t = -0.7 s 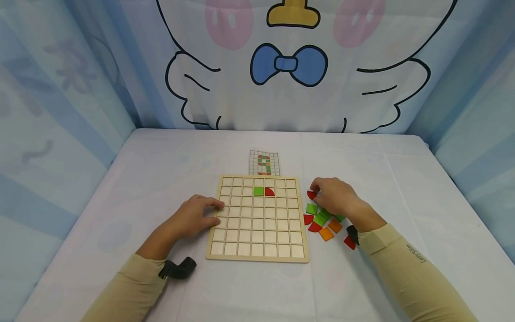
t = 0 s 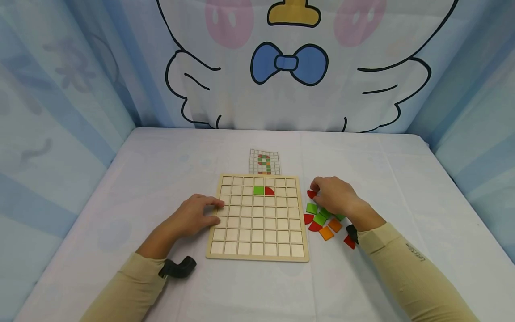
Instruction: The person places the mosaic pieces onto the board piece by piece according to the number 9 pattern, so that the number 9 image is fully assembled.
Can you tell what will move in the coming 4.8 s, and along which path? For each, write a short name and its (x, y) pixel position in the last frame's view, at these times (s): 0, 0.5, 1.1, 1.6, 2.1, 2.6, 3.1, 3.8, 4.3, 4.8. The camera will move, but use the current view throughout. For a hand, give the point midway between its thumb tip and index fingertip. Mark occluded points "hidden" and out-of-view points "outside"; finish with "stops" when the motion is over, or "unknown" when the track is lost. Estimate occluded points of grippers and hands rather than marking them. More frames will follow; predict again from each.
red quarter-circle mosaic tile: (311, 194) (311, 194) (306, 191) (299, 190) (291, 188) (282, 187) (272, 186) (262, 187) (255, 188) (251, 188)
right hand: (315, 194) (314, 194) (308, 191) (301, 190) (294, 189) (284, 187) (274, 187) (264, 187) (258, 186) (254, 187)

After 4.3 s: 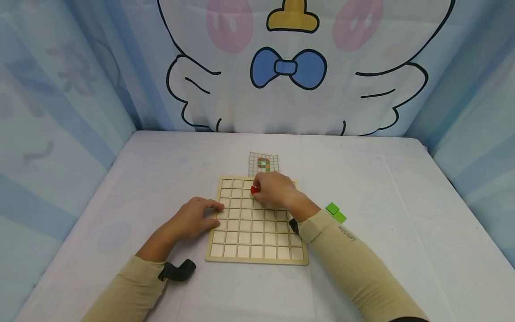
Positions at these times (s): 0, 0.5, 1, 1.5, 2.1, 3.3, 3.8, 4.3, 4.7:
red quarter-circle mosaic tile: (254, 191) (250, 191) (249, 192) stops
right hand: (257, 189) (253, 189) (252, 190) (251, 193) (251, 193) (245, 192) (249, 191) stops

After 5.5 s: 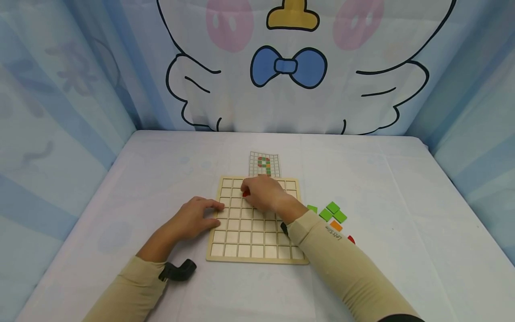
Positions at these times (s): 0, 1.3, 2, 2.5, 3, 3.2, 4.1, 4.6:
right hand: (246, 193) (257, 193) (281, 195) (298, 197) (308, 200) (310, 201) (310, 212) (310, 215)

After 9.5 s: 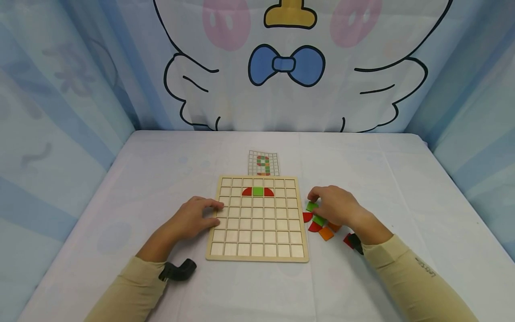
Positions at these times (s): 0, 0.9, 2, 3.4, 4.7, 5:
green square mosaic tile: (312, 207) (312, 205) (297, 203) (272, 203) (268, 202) (268, 202)
right hand: (313, 204) (313, 204) (299, 201) (275, 201) (271, 200) (270, 201)

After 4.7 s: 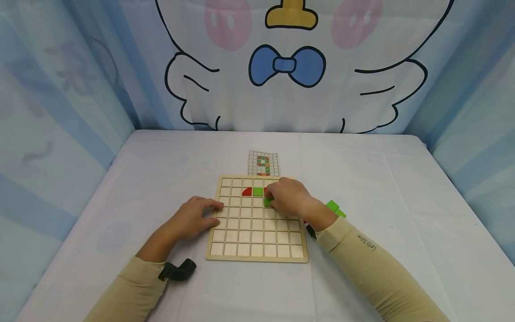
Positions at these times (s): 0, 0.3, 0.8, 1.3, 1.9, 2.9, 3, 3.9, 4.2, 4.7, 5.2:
right hand: (271, 200) (270, 201) (269, 201) (268, 201) (267, 202) (296, 198) (298, 198) (309, 208) (316, 210) (317, 216) (316, 215)

